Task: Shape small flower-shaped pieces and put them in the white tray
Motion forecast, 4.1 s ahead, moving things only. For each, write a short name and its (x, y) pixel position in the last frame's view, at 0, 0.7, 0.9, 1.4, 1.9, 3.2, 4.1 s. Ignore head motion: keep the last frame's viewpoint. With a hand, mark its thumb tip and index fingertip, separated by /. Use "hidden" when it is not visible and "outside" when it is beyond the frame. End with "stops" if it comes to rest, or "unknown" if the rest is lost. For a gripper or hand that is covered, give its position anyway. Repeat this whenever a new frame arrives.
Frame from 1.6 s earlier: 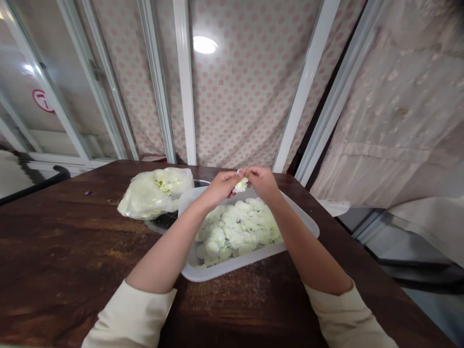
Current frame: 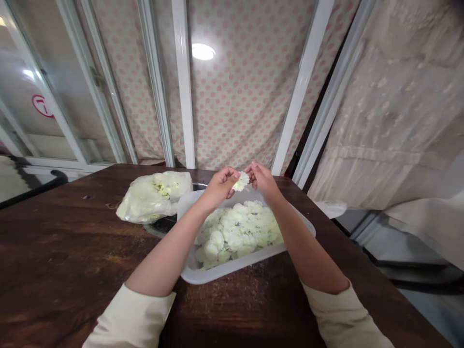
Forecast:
left hand: (244, 171)/(237, 179) (233, 165)/(235, 175) (240, 172)/(234, 185) (243, 176)/(235, 186) (246, 179)/(237, 188) (245, 173)/(236, 184) (243, 172)/(230, 181)
right hand: (249, 163)/(248, 173) (237, 173)/(240, 181) (239, 170)/(242, 182) (240, 169)/(244, 176) (251, 168)/(253, 176) (246, 167)/(257, 180) (244, 171)/(247, 181)

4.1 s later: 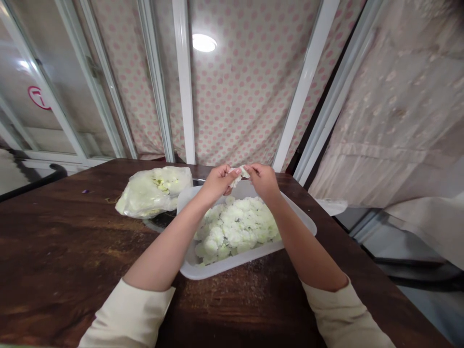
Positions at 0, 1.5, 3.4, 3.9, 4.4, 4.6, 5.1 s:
small white fabric flower: hidden hidden hidden hidden (152, 159) (216, 170) (242, 169)
right hand: (244, 167)/(248, 177) (238, 171)/(248, 190) (241, 174)/(248, 190) (243, 172)/(250, 188) (240, 173)/(247, 188) (234, 178)/(237, 185) (240, 177)/(245, 184)

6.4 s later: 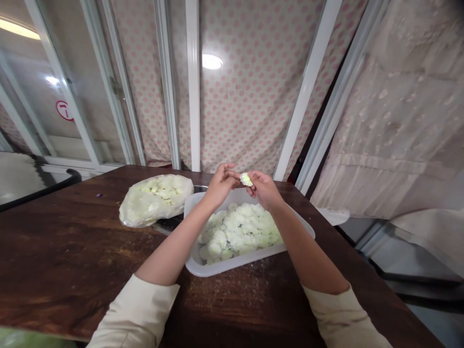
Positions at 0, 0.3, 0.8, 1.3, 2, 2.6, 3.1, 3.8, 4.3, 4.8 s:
left hand: (236, 178)/(238, 172) (245, 180)/(242, 185) (244, 178)/(239, 187) stops
right hand: (246, 172)/(248, 181) (243, 176)/(245, 186) (251, 171)/(248, 177) (244, 177)/(247, 189) stops

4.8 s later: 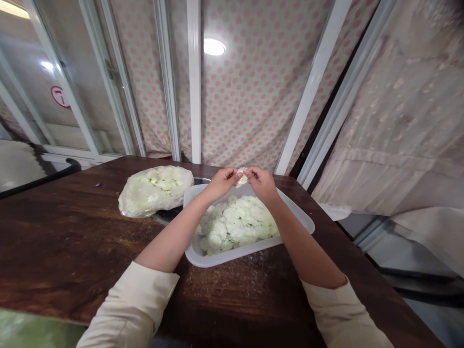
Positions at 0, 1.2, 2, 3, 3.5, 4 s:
left hand: (245, 172)/(238, 181) (241, 168)/(237, 182) (245, 172)/(243, 179) (241, 197)/(235, 200) unknown
right hand: (245, 171)/(247, 179) (241, 171)/(240, 180) (246, 168)/(246, 176) (244, 169)/(247, 180) (256, 164)/(249, 182) (251, 166)/(248, 185)

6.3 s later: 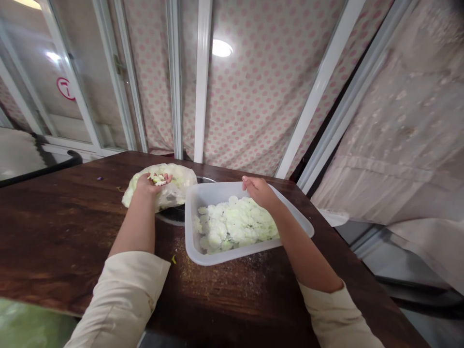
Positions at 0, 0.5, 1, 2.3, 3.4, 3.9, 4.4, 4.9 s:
small white fabric flower: hidden hidden hidden (256, 170) (251, 173) (249, 174) (244, 177) (233, 171)
left hand: (151, 175)/(158, 171) (160, 178)/(164, 172) (183, 162)/(181, 166) (242, 184)/(241, 183) (234, 180)/(230, 188) (238, 174)/(229, 194) (244, 179)/(241, 183) (236, 171)/(231, 178)
right hand: (243, 177)/(246, 191) (241, 180)/(245, 193) (241, 181)/(245, 193) (253, 166)/(254, 168) (249, 170)/(252, 176) (245, 173)/(254, 179) (242, 177)/(254, 183) (245, 173)/(251, 189)

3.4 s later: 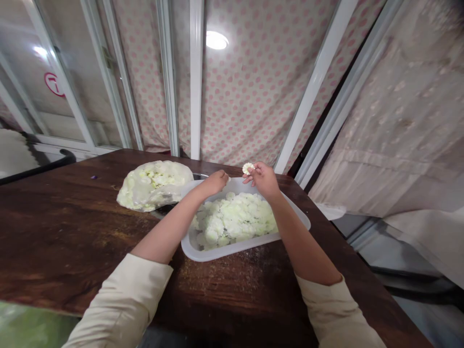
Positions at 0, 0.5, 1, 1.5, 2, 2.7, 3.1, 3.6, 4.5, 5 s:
small white fabric flower: (248, 169) (246, 169) (241, 173) (230, 167) (235, 171) (237, 179) stops
left hand: (231, 176)/(227, 184) (235, 170)/(226, 190) (241, 174)/(238, 179) (233, 167)/(228, 174) (237, 174)/(235, 172) (241, 170)/(236, 181) (242, 167)/(237, 182) (232, 162)/(227, 175) (232, 166)/(230, 173) (239, 168)/(234, 177)
right hand: (246, 166)/(250, 171) (242, 168)/(251, 175) (239, 173)/(252, 179) (241, 169)/(249, 184) unknown

